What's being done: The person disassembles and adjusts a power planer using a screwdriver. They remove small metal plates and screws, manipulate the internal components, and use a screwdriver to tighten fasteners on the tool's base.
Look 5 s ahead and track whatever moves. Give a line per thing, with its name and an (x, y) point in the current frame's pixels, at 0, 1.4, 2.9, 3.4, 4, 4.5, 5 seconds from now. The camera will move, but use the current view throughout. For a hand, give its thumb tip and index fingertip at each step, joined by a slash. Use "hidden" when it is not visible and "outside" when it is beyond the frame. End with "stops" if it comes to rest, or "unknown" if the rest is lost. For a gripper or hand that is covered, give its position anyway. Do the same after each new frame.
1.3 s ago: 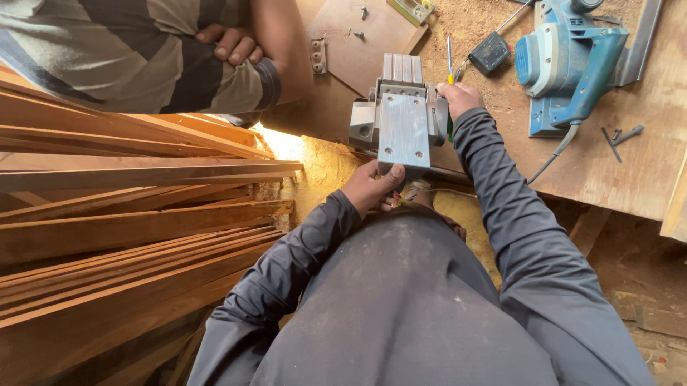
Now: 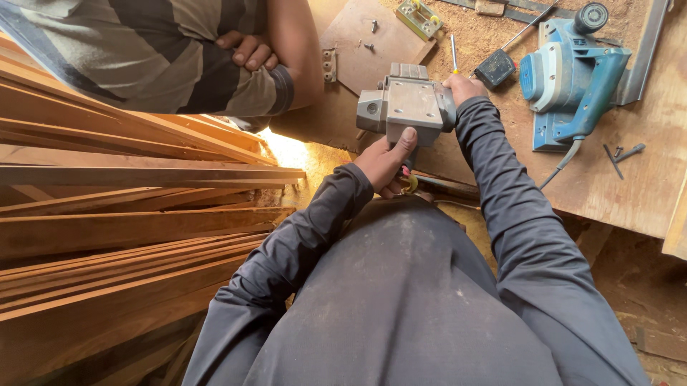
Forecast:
green and yellow screwdriver: (455, 72) (433, 62) (434, 61) (432, 62) (431, 63) stops
left hand: (411, 128)/(412, 145) (432, 130)/(431, 144) (435, 133)/(430, 147) (434, 132)/(426, 146) (432, 134)/(428, 147) (432, 133)/(427, 148) (431, 136)/(428, 153)
right hand: (449, 79)/(450, 88) (430, 71)/(431, 81) (432, 70)/(434, 80) (432, 72)/(431, 80) (429, 73)/(431, 81) (428, 78)/(430, 84) (427, 79)/(430, 84)

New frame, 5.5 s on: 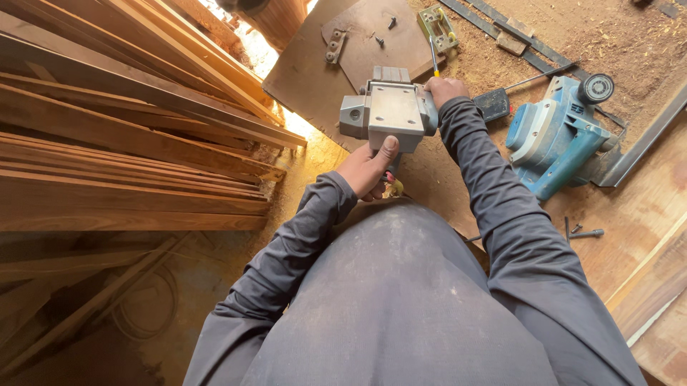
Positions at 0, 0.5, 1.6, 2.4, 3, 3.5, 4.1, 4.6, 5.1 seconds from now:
grey power planer with silver base: (391, 107) (382, 139) (394, 163) (387, 159) (386, 158) (386, 160) (390, 166) stops
green and yellow screwdriver: (437, 73) (430, 105) (441, 139) (435, 139) (434, 141) (456, 142) (428, 143) (421, 138) (412, 128)
left hand: (392, 138)/(395, 152) (380, 203)/(380, 201) (345, 137)/(339, 117) (389, 136)/(371, 120) (392, 142)/(374, 113) (387, 144)/(381, 138) (393, 151)/(374, 132) stops
right hand: (431, 83)/(432, 92) (426, 118)/(424, 122) (431, 141)/(431, 144) (424, 138)/(425, 145) (423, 139)/(424, 146) (448, 163)/(451, 141) (445, 159)/(443, 142) (435, 151)/(432, 137) (425, 138)/(425, 128)

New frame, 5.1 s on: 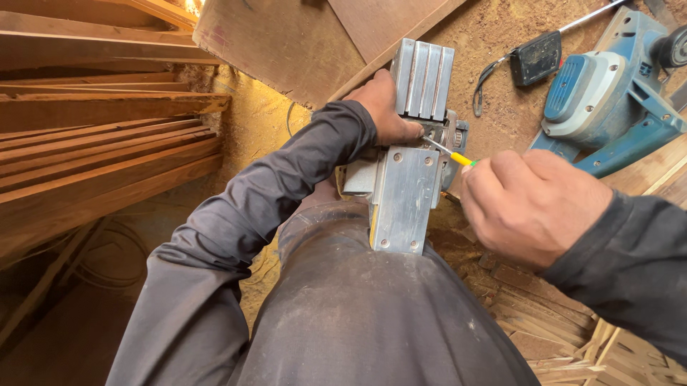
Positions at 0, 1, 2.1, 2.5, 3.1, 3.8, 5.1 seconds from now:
green and yellow screwdriver: (462, 160) (508, 152) (481, 173) (473, 178) (468, 174) (457, 180) (456, 182)
left hand: (418, 134)/(384, 90) (412, 143)/(383, 88) (413, 135)/(383, 98) (417, 138)/(383, 101) (419, 139)/(385, 103) (418, 144)/(381, 99) (420, 148)/(382, 100)
right hand: (483, 187)/(483, 166) (538, 188)/(549, 154) (499, 203)/(503, 174) (498, 211)/(489, 184) (493, 210)/(481, 183) (471, 215)/(469, 189) (475, 225)/(468, 188)

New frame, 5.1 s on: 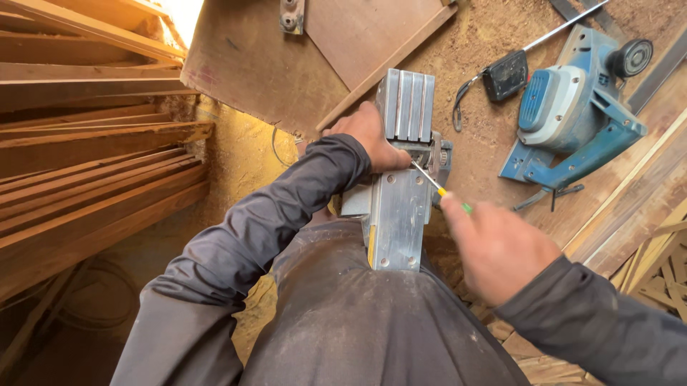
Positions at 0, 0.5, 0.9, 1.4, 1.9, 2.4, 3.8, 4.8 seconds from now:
green and yellow screwdriver: (443, 193) (440, 196) (439, 201) (442, 194) (437, 197) (464, 200) (432, 195) (429, 191)
left hand: (406, 162)/(366, 118) (405, 161)/(365, 117) (405, 158)/(364, 117) (406, 159)/(364, 119) (404, 160)/(363, 120) (396, 143)/(361, 119) (377, 149)/(363, 116) (384, 150)/(366, 130)
right hand: (465, 232)/(455, 198) (455, 234)/(447, 205) (455, 233)/(447, 205) (460, 240)/(442, 201) (454, 233)/(444, 198) (487, 242)/(474, 204) (454, 226)/(454, 199) (450, 225)/(449, 196)

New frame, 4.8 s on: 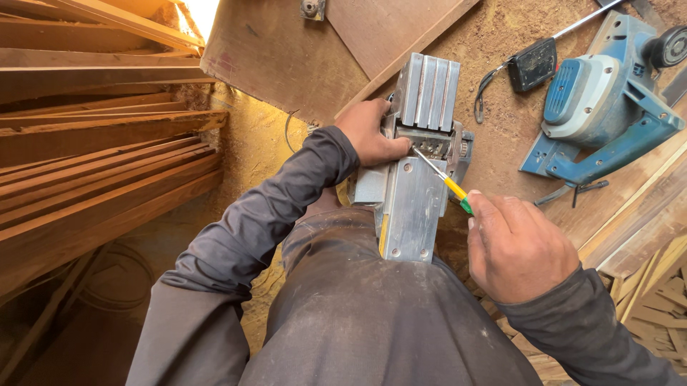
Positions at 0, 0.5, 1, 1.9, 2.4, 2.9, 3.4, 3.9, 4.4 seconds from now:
green and yellow screwdriver: (454, 188) (446, 185) (447, 183) (452, 186) (452, 184) (453, 193) (452, 192) (450, 192) (543, 188)
left hand: (405, 144)/(386, 122) (409, 143)/(389, 116) (408, 148)/(386, 122) (410, 152)/(390, 127) (412, 153)/(391, 127) (413, 154)/(393, 127) (414, 152)/(390, 125) (415, 149)/(400, 124) (394, 129)/(384, 91)
right hand: (474, 223)/(475, 194) (467, 232)/(459, 197) (472, 222)/(462, 185) (482, 233)/(464, 189) (479, 230)/(463, 186) (464, 231)/(467, 187) (465, 232)/(456, 200) (461, 226)/(452, 193) (503, 190)/(514, 172)

